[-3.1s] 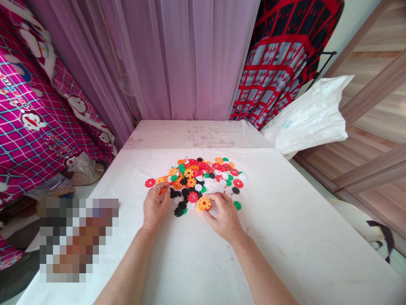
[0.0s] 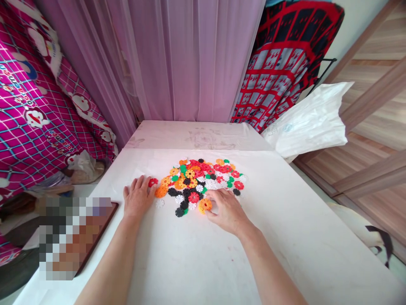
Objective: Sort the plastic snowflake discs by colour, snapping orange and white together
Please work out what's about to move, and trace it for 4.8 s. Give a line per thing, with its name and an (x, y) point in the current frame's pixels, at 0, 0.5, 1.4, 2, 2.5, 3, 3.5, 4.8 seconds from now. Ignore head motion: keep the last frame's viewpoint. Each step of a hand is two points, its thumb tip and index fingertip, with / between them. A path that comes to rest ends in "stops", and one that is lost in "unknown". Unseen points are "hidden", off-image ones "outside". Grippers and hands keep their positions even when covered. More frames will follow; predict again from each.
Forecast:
light orange snowflake disc: (190, 174) (190, 174) (190, 174) (194, 172) (205, 204) stops
right hand: (211, 210)/(205, 199) (205, 211)/(202, 197) (201, 186)/(198, 181) (192, 176)/(189, 164) (207, 209)/(198, 194) (218, 174)/(215, 166) (224, 178)/(218, 177) (223, 180)/(221, 170)

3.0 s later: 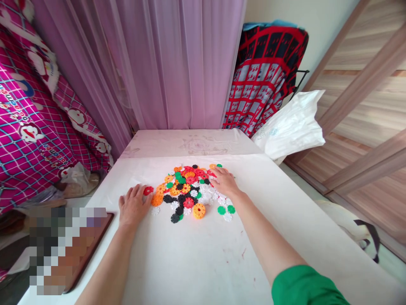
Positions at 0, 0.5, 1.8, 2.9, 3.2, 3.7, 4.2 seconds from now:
right hand: (212, 179)/(209, 171) (218, 182)/(212, 182) (217, 184)/(214, 175) (201, 214)/(194, 197) (202, 222)/(202, 195) (200, 216)/(203, 193) (200, 217)/(204, 194)

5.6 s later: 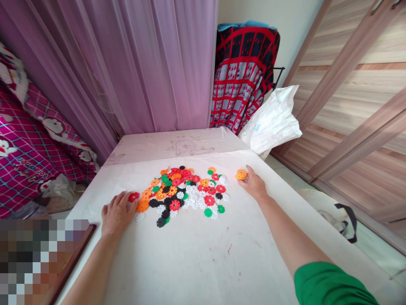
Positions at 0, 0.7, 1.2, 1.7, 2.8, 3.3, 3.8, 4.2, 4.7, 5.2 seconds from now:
orange snowflake disc stack: (205, 182) (205, 182) (205, 182) (205, 182) (200, 183) (166, 234) (190, 190) (149, 231) (189, 199) (180, 208)
right hand: (239, 180)/(246, 166) (241, 181)/(248, 174) (240, 182)/(244, 177) (232, 187)/(230, 179) (199, 187)/(198, 182) (170, 238)/(162, 221) (190, 193)/(187, 186) (149, 239)/(141, 232) (188, 205)/(186, 194) (197, 196)/(192, 192)

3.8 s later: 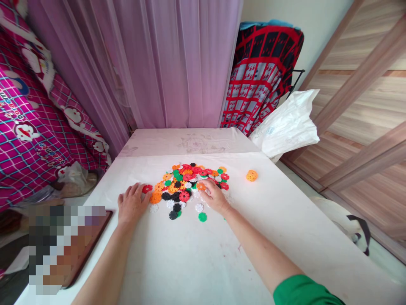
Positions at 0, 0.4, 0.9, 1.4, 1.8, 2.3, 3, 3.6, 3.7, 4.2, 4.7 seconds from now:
orange snowflake disc stack: (200, 186) (161, 222) (199, 196) (190, 203) stops
right hand: (201, 190)/(198, 183) (162, 229)/(154, 222) (199, 201)/(197, 190) (208, 193)/(203, 189) (224, 173)/(222, 166) (225, 172)/(222, 161) (193, 206)/(195, 189) (191, 208)/(191, 191) (191, 207)/(191, 192) (194, 195)/(190, 190) (204, 186)/(199, 186)

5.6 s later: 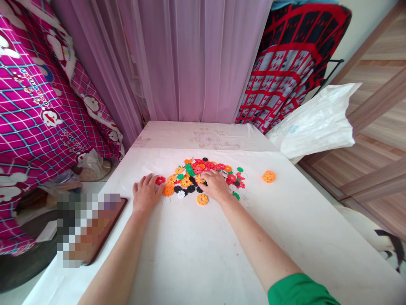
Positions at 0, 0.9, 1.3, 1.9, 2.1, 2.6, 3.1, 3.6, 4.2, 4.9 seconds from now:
light orange snowflake disc: (200, 180) (203, 198) (201, 198) hidden hidden hidden hidden hidden hidden hidden
light orange snowflake disc: hidden (185, 182) (185, 182) (184, 183) (186, 181) (203, 190) (203, 198) stops
right hand: (200, 183)/(199, 182) (205, 203)/(201, 195) (203, 203)/(201, 196) (183, 186)/(182, 183) (189, 185)/(188, 178) (202, 195)/(200, 181) (203, 202)/(200, 190) (201, 203)/(200, 189) (209, 200)/(203, 193) (210, 204)/(204, 198)

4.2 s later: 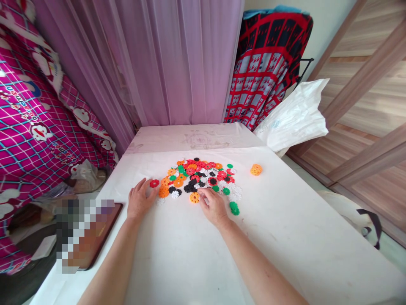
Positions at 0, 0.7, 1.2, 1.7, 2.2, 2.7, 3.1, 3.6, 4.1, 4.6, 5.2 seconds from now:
dark orange snowflake disc: (163, 192) (163, 192) (164, 196) (169, 201) (169, 202) (171, 204) (188, 195) (196, 196) (196, 197) (196, 197) hidden
light orange snowflake disc: hidden hidden hidden hidden hidden hidden hidden (165, 190) (165, 190) (165, 190) (174, 197)
left hand: (155, 188)/(152, 180) (162, 196)/(161, 188) (164, 199)/(163, 192) (157, 196)/(159, 190) (147, 195)/(150, 190) (148, 195)/(151, 191) (148, 196)/(151, 191) (149, 196)/(152, 191) (149, 196)/(152, 191) (162, 197)/(162, 190) (153, 191)/(156, 187)
right hand: (201, 197)/(196, 192) (203, 201)/(197, 197) (208, 198)/(203, 193) (206, 199)/(201, 196) (169, 206)/(166, 204) (170, 208)/(168, 199) (188, 199)/(188, 189) (197, 199)/(196, 190) (197, 200)/(195, 190) (195, 197)/(194, 194) (172, 202)/(169, 194)

